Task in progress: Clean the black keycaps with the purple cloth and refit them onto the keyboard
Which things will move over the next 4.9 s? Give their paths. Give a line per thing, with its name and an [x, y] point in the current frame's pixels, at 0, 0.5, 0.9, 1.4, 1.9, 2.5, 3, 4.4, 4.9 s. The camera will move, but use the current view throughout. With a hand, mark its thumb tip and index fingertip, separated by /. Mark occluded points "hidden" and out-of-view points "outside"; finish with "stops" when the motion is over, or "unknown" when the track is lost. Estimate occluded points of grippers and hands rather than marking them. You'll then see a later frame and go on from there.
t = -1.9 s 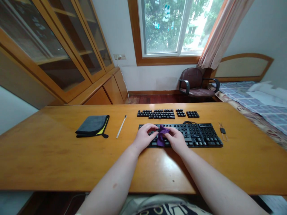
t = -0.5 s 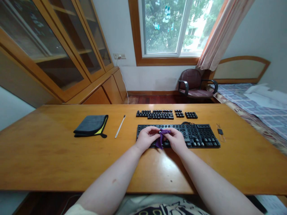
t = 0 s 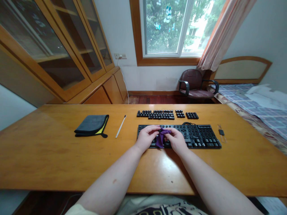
purple cloth: [161, 137] [160, 138] [161, 138] [162, 137] [163, 137] [166, 131] [164, 138] stops
black keycap: [161, 129] [160, 130] [161, 131] [161, 132] [161, 132] [160, 129] [158, 137] [161, 134] [159, 133]
left hand: [158, 132]/[160, 129] [158, 132]/[159, 129] [158, 133]/[160, 130] [160, 134]/[161, 132] [161, 137]/[161, 130] [159, 134]/[159, 128] [157, 139]/[166, 134] [161, 137]/[163, 131] [158, 135]/[161, 131]
right hand: [164, 133]/[163, 130] [164, 134]/[162, 131] [163, 136]/[160, 130] [164, 134]/[162, 133] [165, 133]/[163, 133] [170, 129]/[168, 126] [160, 138]/[163, 134] [163, 134]/[163, 133] [166, 131]/[165, 131]

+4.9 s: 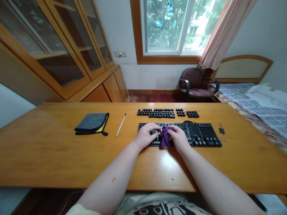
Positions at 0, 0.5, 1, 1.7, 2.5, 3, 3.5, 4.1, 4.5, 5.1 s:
black keycap: [160, 131] [154, 132] [153, 133] [153, 134] [154, 134] hidden hidden hidden hidden hidden
left hand: [159, 133]/[161, 129] [152, 133]/[156, 130] [152, 133]/[155, 130] [152, 135]/[156, 132] [152, 136]/[156, 133] [154, 134]/[155, 134] [152, 134]/[153, 135] [154, 134]/[155, 134] [155, 132]/[156, 127] [154, 132]/[157, 123]

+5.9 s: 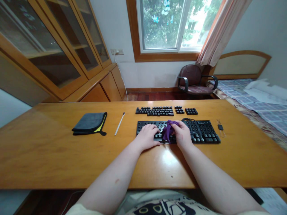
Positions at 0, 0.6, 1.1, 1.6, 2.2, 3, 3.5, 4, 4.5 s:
purple cloth: [168, 131] [165, 133] [164, 133] [164, 132] [162, 133] [163, 133] [163, 134] [162, 134] [163, 131]
black keyboard: [177, 132] [172, 133] stops
black keycap: hidden hidden hidden hidden [153, 118] [160, 130] stops
left hand: [161, 146]/[160, 133] [153, 128]/[151, 127] [148, 115]/[149, 113] [148, 117]/[149, 116] [154, 119]/[154, 118] [160, 133]/[160, 127] [161, 133]/[160, 129] [158, 130]/[161, 128] [159, 131]/[159, 126]
right hand: [171, 123]/[171, 123] [166, 125]/[166, 127] [166, 127]/[166, 127] [166, 127]/[165, 127] [164, 128]/[163, 126] [163, 133]/[161, 129] [164, 130]/[163, 129] [163, 132]/[162, 129] [164, 131]/[162, 125]

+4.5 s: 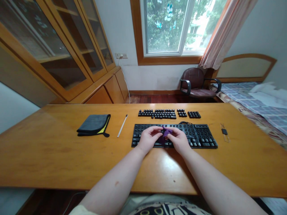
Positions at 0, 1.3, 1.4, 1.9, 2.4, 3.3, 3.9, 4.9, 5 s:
purple cloth: [165, 134] [165, 136] [166, 134] [164, 135] [164, 140] stops
black keycap: [162, 131] [162, 131] [161, 130] [161, 130] [160, 136] [162, 132] [156, 128] [150, 131] [151, 132]
left hand: [162, 134]/[162, 129] [161, 134]/[162, 129] [160, 132]/[161, 127] [160, 134]/[162, 127] [161, 138]/[167, 133] [162, 135]/[164, 130] [157, 131]/[157, 125] [150, 133]/[152, 130] [151, 135]/[153, 132]
right hand: [167, 134]/[164, 128] [168, 132]/[166, 131] [169, 131]/[167, 129] [165, 135]/[164, 129] [163, 137]/[167, 137] [166, 132]/[165, 133] stops

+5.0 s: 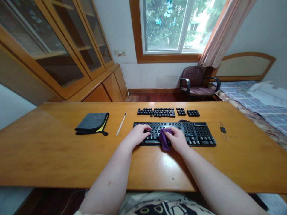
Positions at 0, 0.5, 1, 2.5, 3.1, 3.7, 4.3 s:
left hand: [150, 133]/[152, 130] [150, 132]/[153, 130] [150, 134]/[152, 131] [153, 132]/[153, 128] [151, 132]/[151, 123] [151, 132]/[152, 123] [151, 118]/[151, 116]

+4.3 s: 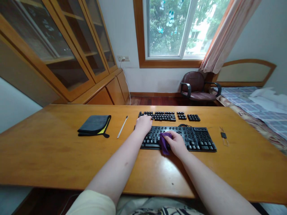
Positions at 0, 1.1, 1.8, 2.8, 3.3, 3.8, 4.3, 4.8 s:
purple cloth: [164, 143] [164, 143] [162, 140] [163, 143] [164, 142] [163, 140] [164, 138] [163, 137]
black keycap: hidden [152, 120] [161, 133] [163, 135] [163, 134] [162, 133] stops
left hand: [152, 121]/[152, 119] [151, 122]/[153, 120] [161, 136]/[161, 130] [162, 138]/[163, 133] [162, 136]/[163, 132] [162, 135]/[160, 132] [162, 136]/[162, 130] [160, 134]/[159, 129]
right hand: [164, 135]/[163, 137] [163, 135]/[162, 137] [165, 136]/[162, 130] [165, 136]/[164, 135] [166, 134]/[165, 133] [164, 135]/[163, 134] [165, 135]/[163, 132] [167, 134]/[161, 131]

